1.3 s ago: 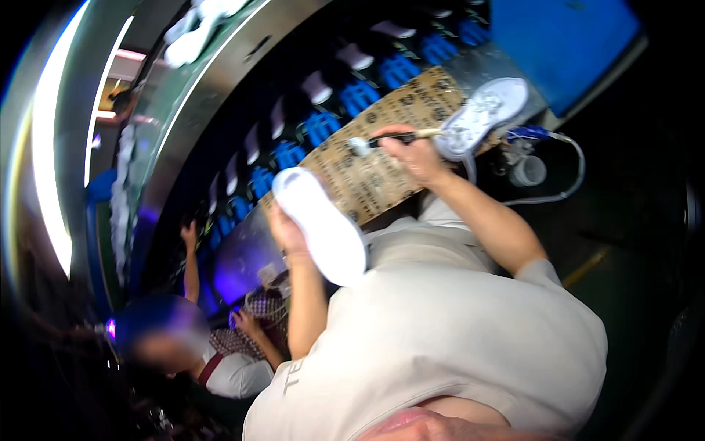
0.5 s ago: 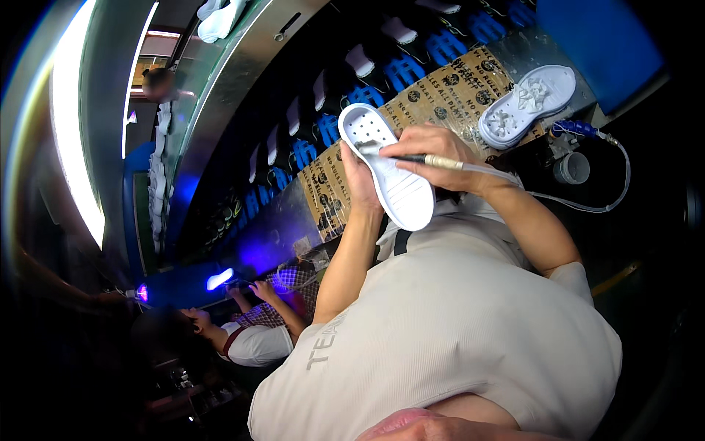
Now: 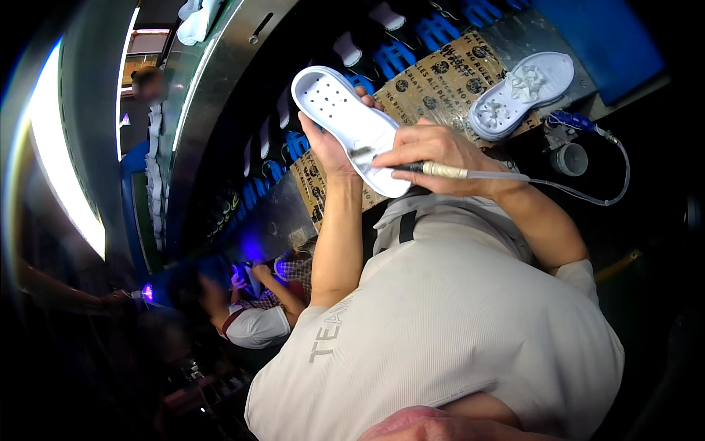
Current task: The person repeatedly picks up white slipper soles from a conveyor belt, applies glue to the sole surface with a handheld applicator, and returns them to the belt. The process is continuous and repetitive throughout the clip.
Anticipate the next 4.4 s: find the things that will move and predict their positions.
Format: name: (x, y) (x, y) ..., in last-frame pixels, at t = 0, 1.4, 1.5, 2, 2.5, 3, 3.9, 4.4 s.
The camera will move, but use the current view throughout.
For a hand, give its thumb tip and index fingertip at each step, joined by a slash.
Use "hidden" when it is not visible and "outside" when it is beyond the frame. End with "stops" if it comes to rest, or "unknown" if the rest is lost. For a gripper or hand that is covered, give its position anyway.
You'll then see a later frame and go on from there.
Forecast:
glue applicator brush with hose: (413, 166) (376, 159) (380, 150) (400, 130) (430, 144) (414, 126) (354, 162) (356, 206)
white slipper sole: (352, 130) (288, 201) (286, 198) (194, 151) (111, 105) stops
white slipper sole: hidden hidden hidden hidden (149, 182) (176, 163) (364, 168) (317, 154)
left hand: (303, 108)/(344, 85) (323, 131)/(341, 135) (321, 130)/(342, 141) (120, 89)/(137, 74) (156, 184)/(149, 191) (170, 212)/(167, 197) (319, 161)/(345, 137) (271, 154)/(293, 126)
right hand: (399, 183)/(383, 169) (380, 173)/(355, 173) (383, 168)/(358, 164) (399, 147)/(379, 134) (423, 159)/(406, 145) (407, 137)/(396, 121) (349, 175)/(334, 165) (354, 228)/(336, 222)

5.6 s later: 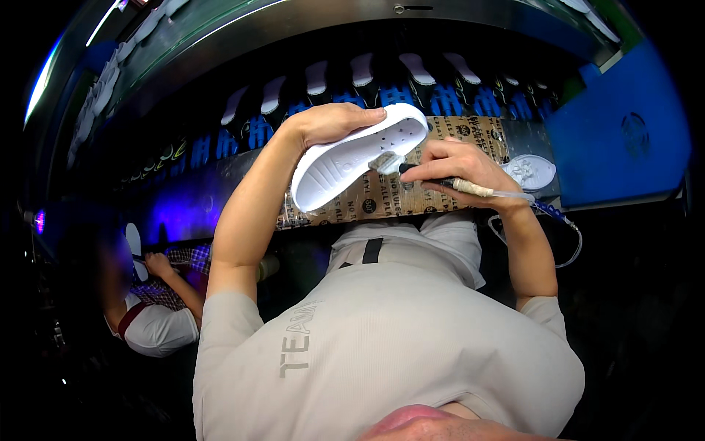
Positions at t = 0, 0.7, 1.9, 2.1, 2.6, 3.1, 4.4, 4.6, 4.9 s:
glue applicator brush with hose: (432, 176) (466, 147) (423, 166) (425, 161) (442, 153) (382, 161) (397, 185) (403, 193) (411, 173)
white slipper sole: (358, 157) (321, 60) outside stops
white slipper sole: hidden hidden outside outside (324, 165) (366, 186) (359, 139) (357, 154) (344, 160)
left hand: (387, 114)/(379, 132) outside/(345, 14) (205, 6)/(181, 18) (214, 8)/(186, 15) (279, 146)/(307, 123) (325, 158)/(370, 148) (369, 83)/(385, 104) (393, 106)/(385, 126) (383, 114)/(375, 133)
right hand: (424, 191)/(407, 178) (450, 158)/(440, 138) (421, 174)/(417, 159) (422, 167)/(417, 152) (438, 153)/(434, 144) (369, 164)/(361, 146) (387, 200)/(372, 188) (391, 211)/(374, 196) (400, 192)/(382, 178)

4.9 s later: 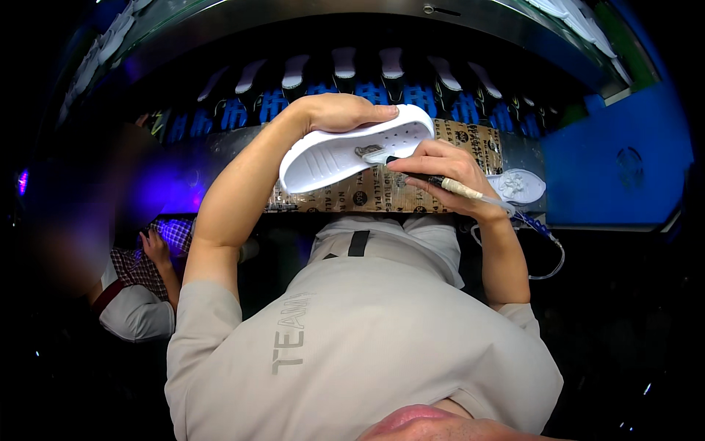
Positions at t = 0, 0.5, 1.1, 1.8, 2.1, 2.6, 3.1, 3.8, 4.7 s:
glue applicator brush with hose: (421, 173) (442, 169) (467, 171) (442, 185) (437, 174) (447, 159) (387, 169) (405, 201) (412, 196)
white slipper sole: (356, 150) (341, 153) (342, 34) outside outside hidden hidden hidden hidden
white slipper sole: hidden hidden hidden (84, 51) (115, 36) (335, 178) (368, 181) (338, 136) (360, 154)
left hand: (400, 110)/(383, 126) (380, 116)/(362, 132) unknown
right hand: (406, 190)/(392, 174) (425, 177)/(413, 161) (456, 180)/(452, 159) (434, 193)/(428, 176) (426, 182)/(423, 163) (445, 160)/(435, 147) (376, 174)/(370, 153) (384, 219)/(371, 204) (396, 208)/(381, 195)

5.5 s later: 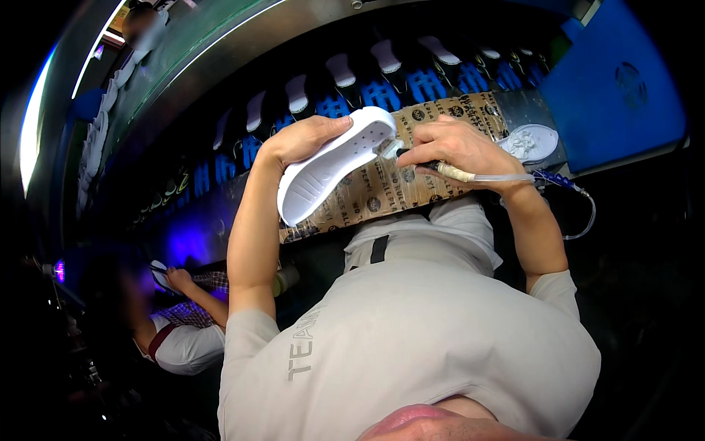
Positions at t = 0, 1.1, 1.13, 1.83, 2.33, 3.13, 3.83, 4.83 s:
glue applicator brush with hose: (430, 164) (412, 161) (413, 163) (402, 150) (427, 147) (377, 160) (381, 219) (395, 187)
white slipper sole: hidden hidden hidden (164, 43) (229, 143) (351, 188) (310, 156) (343, 165)
left hand: (354, 118)/(351, 137) (149, 65)/(142, 70) (148, 67)/(141, 71) (167, 106)/(164, 100) (200, 161)/(212, 136) (306, 164)/(341, 147) (262, 135)/(311, 116) (354, 120)/(357, 135)
right hand: (419, 169)/(403, 161) (408, 166)/(403, 150) (408, 168)/(402, 152) (396, 157)/(390, 145) (414, 148)/(407, 142) (367, 173)/(353, 157) (377, 244)/(357, 234) (388, 201)/(370, 195)

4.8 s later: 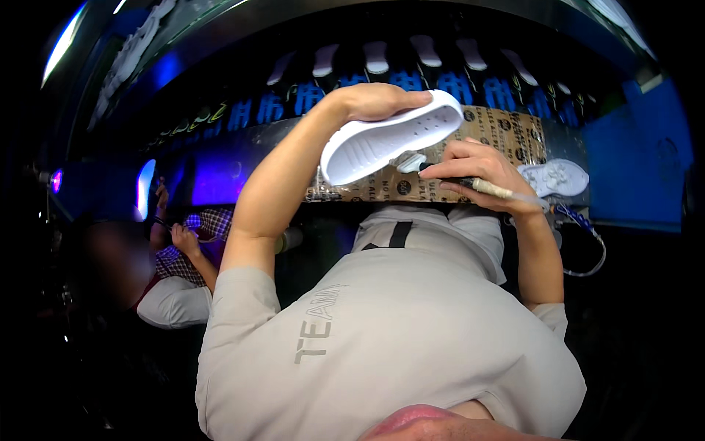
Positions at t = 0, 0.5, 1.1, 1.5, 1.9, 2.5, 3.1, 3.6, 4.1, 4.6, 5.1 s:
glue applicator brush with hose: (454, 176) (475, 167) (488, 155) (476, 163) (469, 158) (477, 148) (464, 158) (434, 154) (448, 175) (447, 185) (458, 171)
white slipper sole: (391, 138) (368, 141) outside outside outside outside hidden hidden hidden hidden hidden
white slipper sole: hidden hidden hidden hidden (127, 58) (176, 32) (404, 182) (406, 156) (381, 115) (417, 108) (401, 136)
left hand: (432, 98)/(421, 114) (409, 97)/(396, 115) outside (157, 51)/(145, 53) (125, 71)/(116, 79) (136, 74)/(146, 66) (372, 146)/(417, 153) (365, 122)/(406, 115) (337, 74)/(398, 70) (415, 52)/(437, 75) (443, 100)/(427, 110)
right hand: (442, 188)/(428, 176) (457, 176)/(448, 159) (478, 164)/(472, 145) (468, 170)/(464, 156) (458, 163)/(452, 147) (465, 152)/(460, 137) (451, 159)/(443, 148) (422, 165)/(412, 146) (426, 193)/(414, 174) (432, 202)/(420, 187) (442, 182)/(430, 167)

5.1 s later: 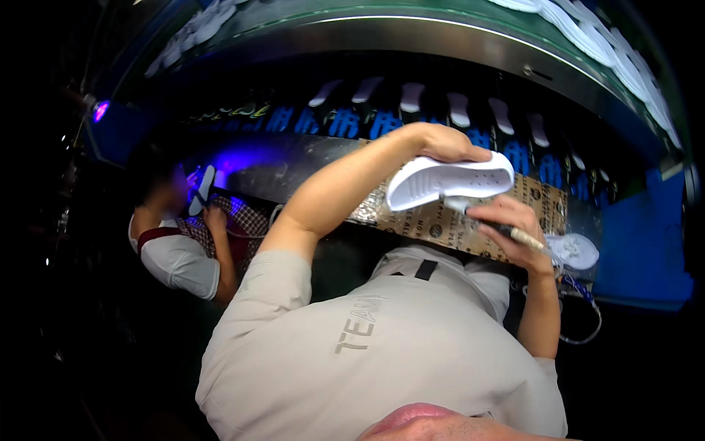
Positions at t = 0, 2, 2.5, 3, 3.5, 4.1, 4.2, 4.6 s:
glue applicator brush with hose: (493, 222) (475, 215) (478, 205) (510, 209) (485, 194) (473, 205) (468, 212) (473, 237)
white slipper sole: (449, 181) outside outside outside hidden hidden hidden hidden
white slipper sole: hidden hidden outside (360, 112) (438, 220) (433, 189) (434, 182) (430, 156)
right hand: (478, 228)/(472, 213) (468, 216)/(470, 201) (468, 205)/(470, 191) (501, 208)/(500, 198) (474, 198)/(470, 187) (458, 210)/(454, 192) (454, 216)/(449, 198) (456, 245)/(446, 228)

